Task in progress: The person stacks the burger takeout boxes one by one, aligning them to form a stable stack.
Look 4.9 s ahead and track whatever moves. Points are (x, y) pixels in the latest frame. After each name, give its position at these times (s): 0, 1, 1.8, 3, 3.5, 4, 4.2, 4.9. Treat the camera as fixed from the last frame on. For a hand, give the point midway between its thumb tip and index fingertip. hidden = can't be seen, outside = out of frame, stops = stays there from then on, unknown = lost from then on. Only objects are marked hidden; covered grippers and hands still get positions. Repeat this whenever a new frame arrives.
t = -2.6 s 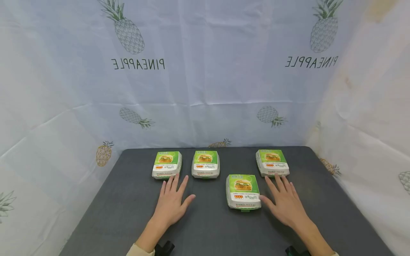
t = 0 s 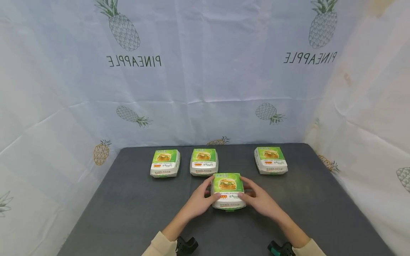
green and white burger box: (228, 191) (220, 197) (220, 201) stops
green and white burger box: (271, 160) (271, 160) (271, 160) (270, 160) (269, 162) (263, 164) (260, 165) (251, 172)
left hand: (217, 186) (210, 193) stops
right hand: (240, 187) (235, 190) (264, 166) (280, 159) (279, 162) (274, 163) (271, 164) (263, 171)

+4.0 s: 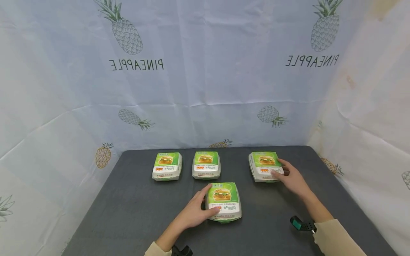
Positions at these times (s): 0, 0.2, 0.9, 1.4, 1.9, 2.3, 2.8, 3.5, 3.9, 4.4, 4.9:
green and white burger box: (266, 166) (263, 168) (254, 175) (247, 182) (240, 185) (240, 185) (238, 185) (226, 186) (224, 190) stops
left hand: (216, 198) (215, 198) (216, 198) (215, 197) (214, 197) (218, 192) (226, 190) (213, 186) (211, 190) stops
right hand: (277, 166) (274, 167) (266, 174) (259, 181) (252, 184) (251, 184) (249, 185) (240, 189) (237, 192) stops

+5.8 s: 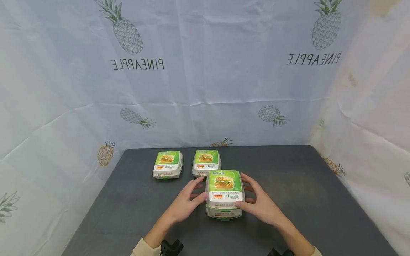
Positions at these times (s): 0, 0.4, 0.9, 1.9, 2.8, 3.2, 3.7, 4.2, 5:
green and white burger box: (207, 163) (207, 163) (207, 163) (208, 162) (205, 157) (204, 153) (207, 148) (212, 149) (217, 163)
left hand: (205, 186) (198, 176) (200, 167) (203, 164) (200, 158) (199, 154) (201, 149) (205, 151) (209, 165)

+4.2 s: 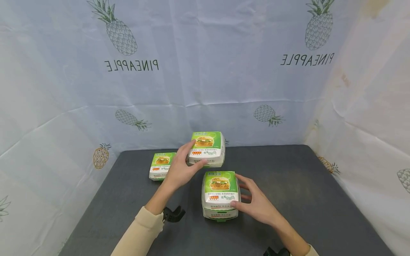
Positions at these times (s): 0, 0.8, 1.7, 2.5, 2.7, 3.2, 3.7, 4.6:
green and white burger box: (207, 149) (212, 163) (214, 167) (219, 171) (220, 172) (220, 175) stops
left hand: (200, 152) (205, 165) (207, 170) (208, 174) (208, 175) (208, 179) (208, 180) (186, 176)
right hand: (234, 190) (234, 190) (231, 171) (235, 172) (235, 173) (236, 177) stops

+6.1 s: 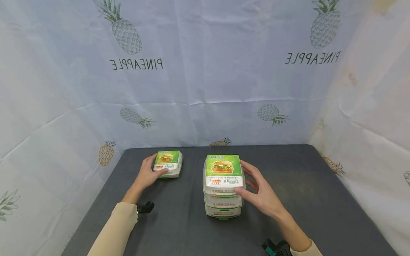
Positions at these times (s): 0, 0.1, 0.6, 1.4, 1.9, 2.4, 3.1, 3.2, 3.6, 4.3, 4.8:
green and white burger box: (168, 164) (168, 163) (170, 164) (171, 162) (173, 159) (179, 153) (183, 147) (184, 147) (188, 147) (202, 151) (206, 154)
left hand: (160, 162) (161, 162) (164, 163) (166, 161) (168, 158) (173, 152) (177, 147) (178, 146) (181, 147) (196, 151) (202, 154)

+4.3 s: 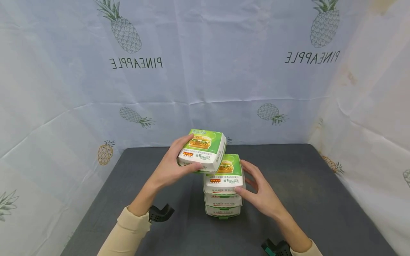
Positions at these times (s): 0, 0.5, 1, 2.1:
green and white burger box: (202, 151) (207, 153) (212, 154) (223, 156)
left hand: (196, 151) (202, 153) (207, 154) (208, 158)
right hand: (239, 175) (236, 168) (228, 161) (241, 159)

